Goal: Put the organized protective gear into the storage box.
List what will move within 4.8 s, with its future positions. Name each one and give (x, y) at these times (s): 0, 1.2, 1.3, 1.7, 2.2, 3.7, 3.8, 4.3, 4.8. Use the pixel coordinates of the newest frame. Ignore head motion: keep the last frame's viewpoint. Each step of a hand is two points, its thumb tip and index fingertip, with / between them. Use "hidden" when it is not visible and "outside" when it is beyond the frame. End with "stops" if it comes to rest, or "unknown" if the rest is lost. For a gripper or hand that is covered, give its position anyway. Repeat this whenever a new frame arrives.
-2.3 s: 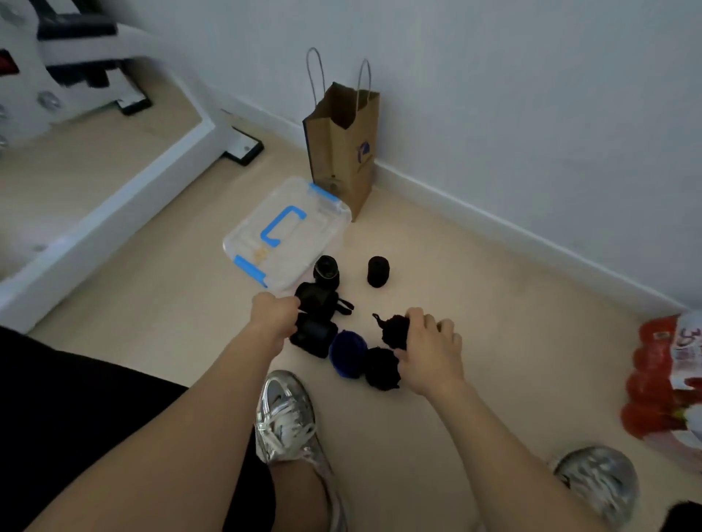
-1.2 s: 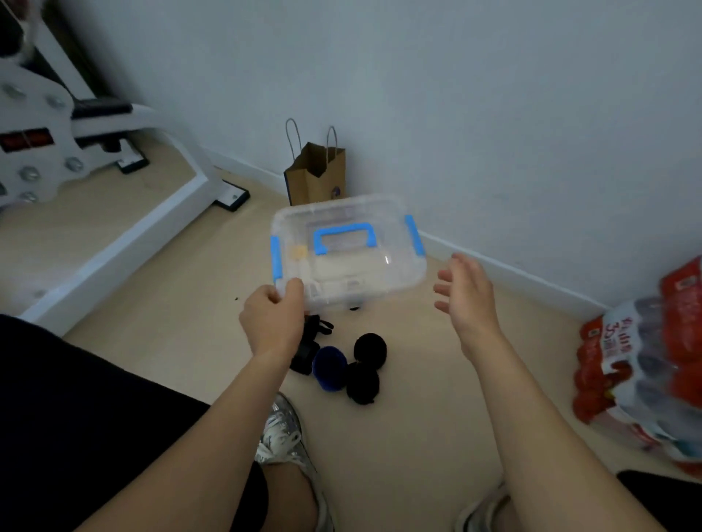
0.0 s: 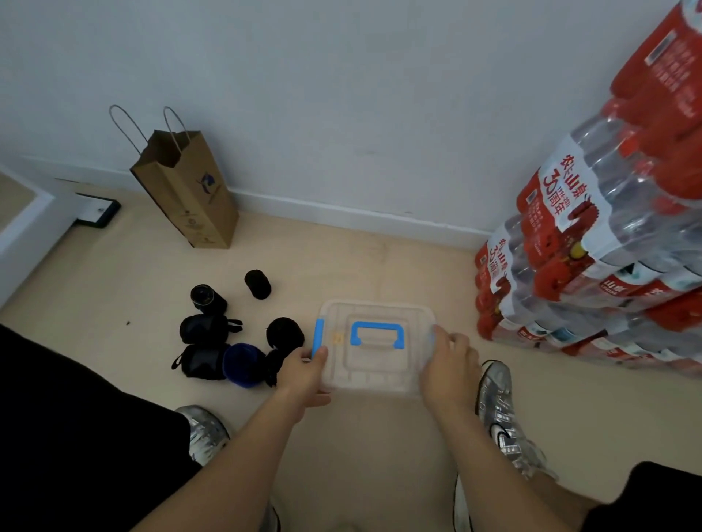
clear box lid with blue handle: (376, 344) (375, 325) (379, 311) (372, 297) (367, 293) (378, 295) stops
black padded lens pouch: (274, 367) (274, 367) (274, 367) (285, 364) (291, 364) (341, 360) (337, 364) stops
left hand: (322, 347)/(318, 355) (306, 351)/(324, 354) (312, 367)/(318, 369) (290, 371)/(278, 345) (296, 367)/(281, 348) (319, 365)/(314, 357) (319, 365)/(313, 358) (277, 346)/(280, 331) (292, 337)/(274, 324)
right hand: (436, 363)/(432, 332) (364, 356)/(367, 337) (372, 331)/(374, 318) (377, 294)/(378, 287) (379, 294)/(374, 278) (343, 361)/(346, 342) (338, 364)/(338, 347) (352, 349)/(359, 340) (371, 343)/(365, 338)

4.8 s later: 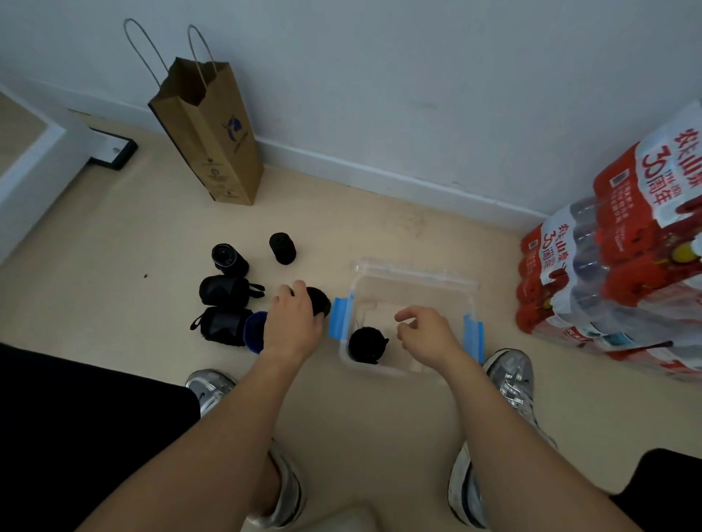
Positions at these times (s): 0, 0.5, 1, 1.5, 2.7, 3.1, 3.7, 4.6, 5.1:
black padded lens pouch: (316, 303) (371, 311) (398, 314) (370, 308) hidden (373, 306) stops
blue-lined lens pouch: (256, 331) (256, 331) (256, 331) (256, 331) (343, 307) (432, 338) (402, 343) (399, 338) (402, 345)
left hand: (319, 310)/(300, 295) (383, 323)/(367, 303) (341, 329)/(337, 338) (342, 330)/(343, 330) (364, 321)/(346, 282) (364, 363)/(351, 325) (354, 360)/(346, 338) (360, 347)/(347, 326) (251, 326)/(227, 307)
right hand: (403, 326)/(396, 319) (363, 335)/(370, 289) (395, 327)/(404, 292) (368, 317)/(380, 305) (348, 341)/(364, 293) (409, 349)/(442, 325) (392, 344)/(405, 325) (392, 324)/(404, 311) (319, 325)/(316, 321)

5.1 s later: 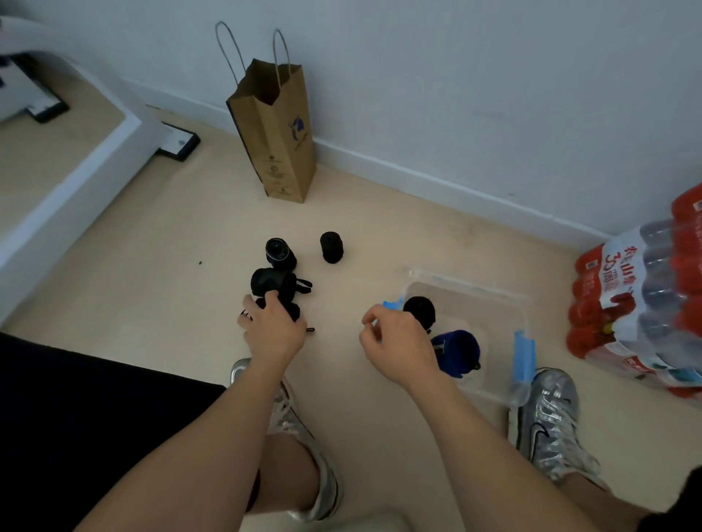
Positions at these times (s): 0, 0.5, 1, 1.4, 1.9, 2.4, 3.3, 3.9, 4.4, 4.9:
black lens pouch with drawstring: (283, 312) (331, 305) (483, 329) (500, 325) (461, 321) (447, 321) (454, 319) stops
black lens pouch with loop: (273, 283) (273, 283) (273, 283) (273, 283) (273, 283) (273, 283) (290, 298) (405, 308) (512, 356) (483, 368)
left hand: (299, 320)/(277, 300) (345, 302)/(308, 295) (430, 329)/(433, 330) (467, 398)/(472, 341) (461, 392)/(460, 355) (452, 385)/(449, 355) (303, 311)/(283, 293) (416, 307)/(395, 310) (443, 387)/(453, 353) (432, 382)/(445, 355)
right hand: (369, 326)/(365, 322) (371, 324)/(367, 300) (458, 341)/(494, 317) (480, 329)/(515, 313) (464, 318)/(481, 315) (455, 321)/(460, 331) (370, 305)/(369, 308) (398, 335)/(398, 285) (497, 370)/(506, 332) (501, 371)/(493, 358)

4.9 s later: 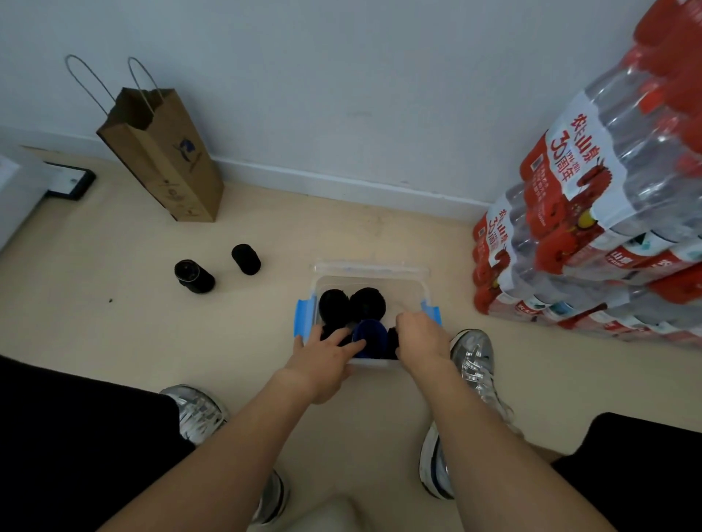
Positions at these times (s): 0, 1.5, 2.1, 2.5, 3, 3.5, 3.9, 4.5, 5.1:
small black capped lens: (246, 259) (288, 268) (383, 306) (410, 311) (402, 314) (394, 317) stops
left hand: (351, 365)/(362, 337) (298, 274)/(282, 260) (357, 315)/(358, 303) (371, 372)/(375, 323) (356, 372)/(371, 323) (355, 371)/(371, 324) (356, 368)/(372, 326) (289, 338)/(284, 337) (204, 301)/(199, 261)
right hand: (412, 340)/(405, 330) (316, 308)/(330, 315) (368, 317)/(387, 296) (404, 322)/(409, 297) (390, 322)/(401, 299) (391, 330)/(396, 313) (391, 326)/(396, 313) (335, 316)/(331, 312) (293, 304)/(288, 302)

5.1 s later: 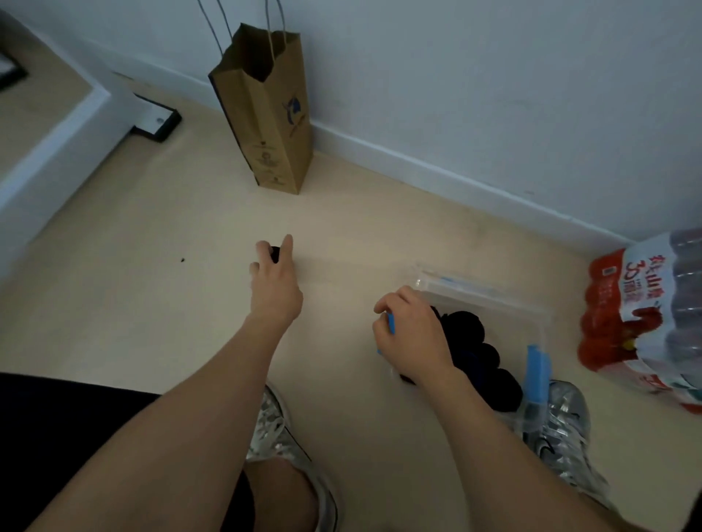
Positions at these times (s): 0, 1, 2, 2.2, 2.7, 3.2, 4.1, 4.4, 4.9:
clear plastic storage box with blue latches: (469, 356) (469, 356) (469, 356) (469, 356) (469, 356) (471, 361) (471, 372) (471, 367) (473, 375)
clear box lid with blue handle: (483, 294) (483, 294) (483, 294) (483, 294) (483, 294) (488, 287) (484, 358) (473, 351) (476, 366)
black lens with silver ring: (274, 257) (504, 363) (504, 348) (498, 343) (506, 343) hidden hidden hidden hidden
left hand: (283, 287)/(285, 241) (493, 364)/(480, 351) (500, 416)/(494, 366) (490, 429)/(493, 367) (479, 422)/(484, 362) (468, 415)/(459, 363) (414, 351)/(397, 336) (411, 363)/(388, 352) (413, 358)/(386, 361)
right hand: (386, 317)/(380, 313) (481, 374)/(510, 347) (509, 357)/(517, 339) (506, 351)/(510, 338) (513, 372)/(502, 359) (514, 334)/(513, 295) (493, 409)/(496, 394) (528, 386)/(548, 362) (530, 424)/(550, 416)

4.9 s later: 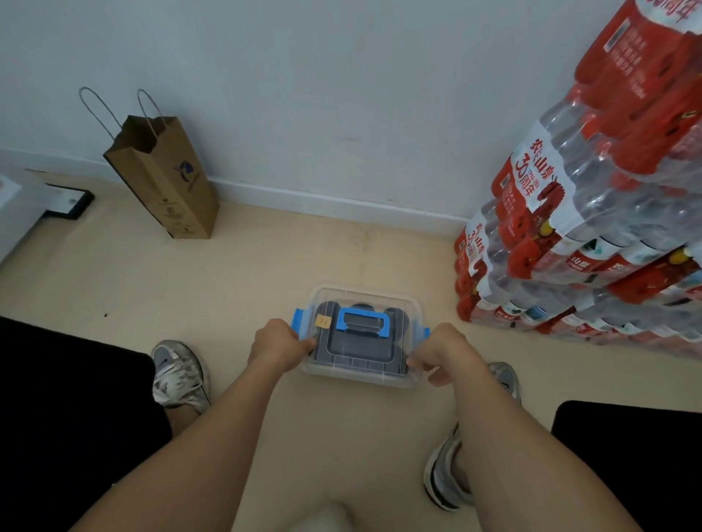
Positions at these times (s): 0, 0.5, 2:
clear plastic storage box with blue latches: (361, 340) (361, 339) (355, 222)
clear box lid with blue handle: (362, 332) (362, 332) (355, 213)
left hand: (314, 340)/(293, 349) (313, 346)/(296, 337) (341, 262)/(334, 240)
right hand: (413, 367)/(428, 357) (405, 362)/(430, 352) (379, 263)/(386, 241)

